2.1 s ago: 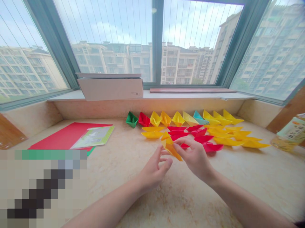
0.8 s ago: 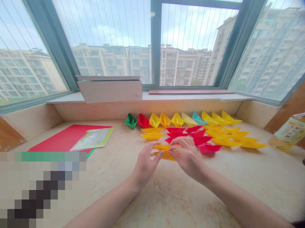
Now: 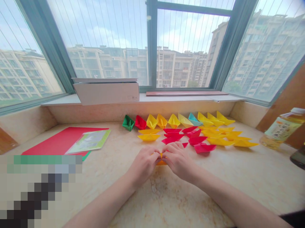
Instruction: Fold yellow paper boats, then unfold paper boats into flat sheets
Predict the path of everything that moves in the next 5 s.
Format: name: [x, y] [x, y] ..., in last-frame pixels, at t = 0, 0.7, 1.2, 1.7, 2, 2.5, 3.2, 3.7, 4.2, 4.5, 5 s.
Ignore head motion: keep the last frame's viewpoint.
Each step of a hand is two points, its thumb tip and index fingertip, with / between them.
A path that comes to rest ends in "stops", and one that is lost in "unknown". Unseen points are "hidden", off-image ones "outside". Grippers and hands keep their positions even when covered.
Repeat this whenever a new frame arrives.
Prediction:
yellow paper boat: [162, 159] [160, 157] [151, 149] [151, 148] [148, 149] stops
left hand: [160, 159]/[163, 160] [158, 158]/[158, 159] [145, 147]/[147, 149] [146, 145]/[147, 145] [142, 143]/[145, 142] [119, 157]/[123, 154] [116, 167]/[119, 164] [119, 172]/[123, 169] [119, 174]/[123, 171] [124, 172]/[128, 170] [133, 129]/[131, 127]
right hand: [163, 158]/[162, 161] [164, 155]/[164, 159] [172, 142]/[168, 142] [170, 141]/[169, 144] [175, 137]/[173, 140] [220, 156]/[215, 159] [232, 160]/[226, 164] [232, 160]/[226, 165] [231, 162]/[226, 165] [232, 164]/[228, 167] [170, 147]/[171, 154]

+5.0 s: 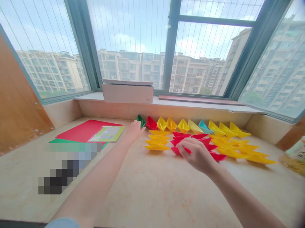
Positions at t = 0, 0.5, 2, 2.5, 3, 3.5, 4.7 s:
green paper boat: [141, 121] [147, 116] [167, 145] [168, 146] [159, 138] [164, 139] [168, 144]
left hand: [145, 128]/[144, 126] [140, 124]/[140, 123] [168, 157]/[164, 142] [165, 158]/[167, 158] [158, 150]/[162, 151] [161, 152]/[169, 150] [155, 146]/[157, 134]
right hand: [179, 148]/[180, 155] [176, 146]/[174, 147] [170, 155]/[172, 139] [174, 152]/[172, 151] [170, 155]/[165, 151] [181, 145]/[176, 144] [192, 140]/[189, 138]

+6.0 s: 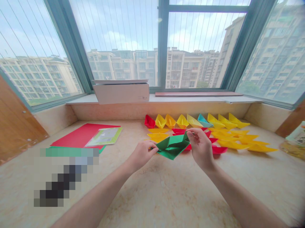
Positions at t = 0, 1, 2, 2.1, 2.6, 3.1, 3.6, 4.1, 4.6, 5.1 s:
green paper boat: [173, 146] [167, 141] [176, 142] [177, 141] [179, 135] [168, 133] [171, 128] [161, 133] [171, 137] [164, 133]
left hand: [158, 149]/[160, 153] [146, 132]/[146, 135] [161, 150]/[164, 141] [161, 153]/[165, 140] [153, 141]/[161, 136] [147, 132]/[150, 133] [151, 134]/[158, 134] [165, 149]/[167, 142] [161, 143]/[164, 137] [154, 135]/[153, 131]
right hand: [188, 133]/[186, 132] [191, 132]/[186, 142] [198, 128]/[196, 138] [200, 126]/[195, 136] [199, 127]/[191, 131] [190, 130]/[187, 131] [195, 130]/[191, 128] [182, 135]/[179, 134] [187, 131]/[186, 130] [183, 135]/[184, 131]

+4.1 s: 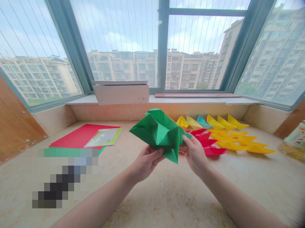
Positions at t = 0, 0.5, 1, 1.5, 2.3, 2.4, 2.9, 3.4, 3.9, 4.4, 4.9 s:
green paper boat: [161, 134] [172, 138] [164, 134] [172, 150] [176, 162] [174, 167] [171, 171] [173, 148] [160, 202] [164, 204] [162, 206]
left hand: [164, 150]/[166, 143] [161, 144]/[164, 138] [154, 136]/[153, 132] [155, 137]/[157, 144] [160, 148]/[164, 145] [158, 144]/[162, 143] [152, 141]/[156, 138] [145, 131]/[149, 129] [140, 172]/[147, 150] [164, 211]/[164, 178] [163, 208]/[159, 174]
right hand: [182, 136]/[179, 135] [187, 132]/[186, 131] [183, 136]/[184, 132] [187, 132]/[182, 137] [183, 139]/[179, 139] [180, 142]/[177, 142] [177, 144]/[174, 138] [197, 128]/[195, 119] [189, 169]/[188, 151] [172, 188]/[173, 166] [166, 198]/[166, 170]

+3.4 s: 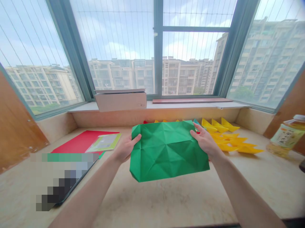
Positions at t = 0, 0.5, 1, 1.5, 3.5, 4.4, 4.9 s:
green paper boat: [168, 151] [156, 200] [160, 203] [158, 205] [159, 196] stops
red paper boat: [145, 122] [145, 122] [145, 122] [145, 122] [144, 128] [141, 143] [141, 146]
left hand: [143, 136]/[147, 134] [138, 175]/[145, 153] [161, 210]/[161, 180] [160, 207]/[156, 177] [155, 152]/[158, 152] [147, 147]/[146, 137] [150, 152]/[147, 135]
right hand: [189, 132]/[188, 124] [184, 170]/[184, 154] [169, 189]/[170, 169] [162, 198]/[163, 173] [163, 131]/[162, 131] [157, 157]/[159, 146] [157, 159]/[158, 147]

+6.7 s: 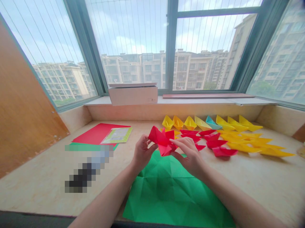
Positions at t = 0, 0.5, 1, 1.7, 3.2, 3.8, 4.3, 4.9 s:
red paper boat: [163, 141] [162, 136] [176, 124] [176, 129] [181, 183] [176, 185] [178, 187] [168, 182]
left hand: [159, 143]/[154, 142] [149, 136]/[148, 133] [166, 147]/[166, 136] [158, 139]/[161, 135] [164, 186]/[169, 175] [167, 191]/[168, 171] [161, 192]/[159, 170] [149, 186]/[151, 168]
right hand: [173, 153]/[169, 142] [189, 138]/[189, 139] [190, 132]/[190, 130] [199, 126]/[196, 125] [213, 180]/[200, 163] [171, 192]/[169, 169] [190, 195]/[183, 170] [192, 201]/[180, 177]

